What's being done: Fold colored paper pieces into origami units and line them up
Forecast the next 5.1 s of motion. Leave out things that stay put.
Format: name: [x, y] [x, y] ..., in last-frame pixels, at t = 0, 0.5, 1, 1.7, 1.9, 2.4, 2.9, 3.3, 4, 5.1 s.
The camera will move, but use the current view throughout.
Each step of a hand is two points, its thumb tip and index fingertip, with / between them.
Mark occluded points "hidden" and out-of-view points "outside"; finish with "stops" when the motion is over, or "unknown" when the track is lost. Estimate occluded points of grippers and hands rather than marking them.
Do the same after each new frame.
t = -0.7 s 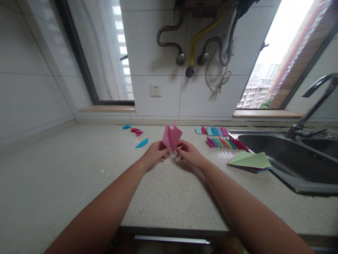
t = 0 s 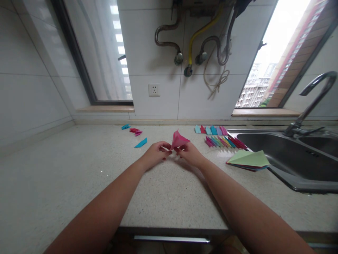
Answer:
pink paper airplane: [179, 140] [178, 137] [178, 138] [177, 140] [177, 139] [176, 140] [173, 140] [173, 135] [179, 135] [180, 135]

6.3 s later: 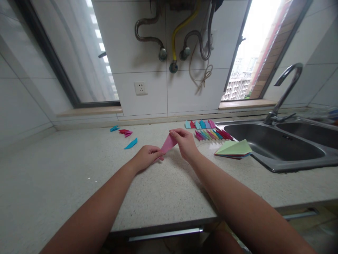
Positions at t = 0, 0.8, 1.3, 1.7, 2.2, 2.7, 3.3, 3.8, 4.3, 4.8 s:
pink paper airplane: [168, 144] [161, 149] [163, 147] [163, 141] [161, 136] [164, 134] [158, 134] [158, 134] [159, 134] [158, 132]
left hand: [165, 153]/[165, 158] [162, 142]/[163, 145] [162, 144]/[162, 146] [161, 142]/[162, 143] [158, 139]/[159, 137] [162, 145]/[163, 137] [160, 141]/[162, 139] [160, 142]/[162, 141] [160, 142]/[161, 141] [156, 139]/[157, 139]
right hand: [171, 132]/[171, 132] [163, 139]/[164, 141] [164, 139]/[167, 142] [168, 134]/[166, 133] [164, 139]/[167, 142] [166, 136]/[167, 138] [164, 140]/[163, 137] [164, 142]/[163, 139] [165, 141]/[165, 138] [168, 138]/[168, 136]

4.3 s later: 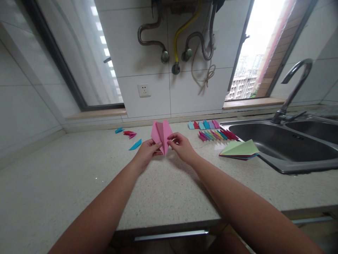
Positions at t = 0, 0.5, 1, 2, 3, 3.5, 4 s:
pink paper airplane: [162, 135] [161, 133] [162, 134] [171, 131] [174, 135] [171, 135] [168, 135]
left hand: [163, 143]/[165, 142] [160, 140]/[160, 140] [164, 144]/[165, 143] [166, 149]/[166, 140] [162, 143]/[161, 142] [158, 143]/[157, 141] [155, 143]/[154, 139]
right hand: [169, 142]/[169, 139] [171, 139]/[171, 137] [170, 140]/[170, 137] [170, 141]/[168, 140] [171, 141]/[169, 139] [181, 132]/[178, 132] [181, 132]/[179, 133]

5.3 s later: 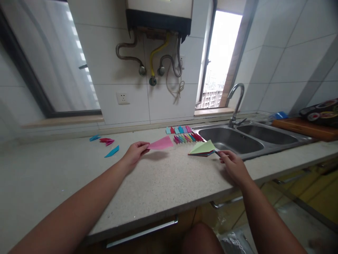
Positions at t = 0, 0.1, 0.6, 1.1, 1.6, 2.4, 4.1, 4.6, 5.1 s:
pink paper airplane: [162, 143] [169, 141] [195, 139] [198, 143] [201, 148] stops
left hand: [150, 145]/[150, 143] [157, 144]/[156, 142] [186, 141]/[185, 140] [191, 145]/[190, 145] [192, 151]/[194, 149] [150, 163]/[154, 161] [187, 136]/[188, 148] [191, 135]/[191, 146] [142, 133]/[144, 133]
right hand: [220, 153]/[218, 152] [227, 152]/[225, 152] [229, 152]/[227, 154] [226, 152]/[224, 153] [225, 152]/[223, 154] [153, 177]/[155, 178] unknown

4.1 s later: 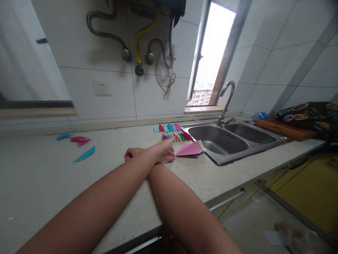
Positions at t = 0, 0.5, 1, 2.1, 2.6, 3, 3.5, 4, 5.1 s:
small blue origami piece: [64, 136] [64, 136] [64, 136] hidden hidden hidden [58, 153] [55, 154] [96, 137]
red origami piece: [77, 139] [77, 139] [77, 139] [77, 139] [72, 142] [67, 146] [56, 153] [51, 152] [51, 152]
left hand: [175, 136]/[177, 149] [180, 135]/[179, 147] [121, 133]/[124, 132] [68, 136]/[73, 132] unknown

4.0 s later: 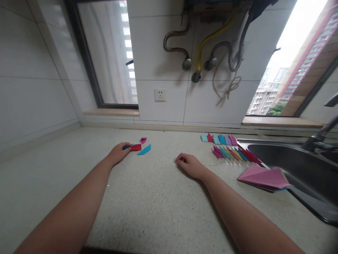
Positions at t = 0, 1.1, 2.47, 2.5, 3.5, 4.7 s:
small blue origami piece: [127, 147] [158, 140] [175, 155] [175, 155] [175, 159] [173, 155]
left hand: [131, 148]/[132, 146] [158, 144]/[156, 138] [176, 160]/[176, 157] [176, 160]/[176, 157] [176, 161]/[174, 161] [171, 158]/[174, 154]
right hand: [179, 161]/[177, 163] [180, 159]/[177, 159] [178, 157]/[178, 157] [178, 157]/[178, 157] [177, 159]/[177, 159] [181, 154]/[178, 153]

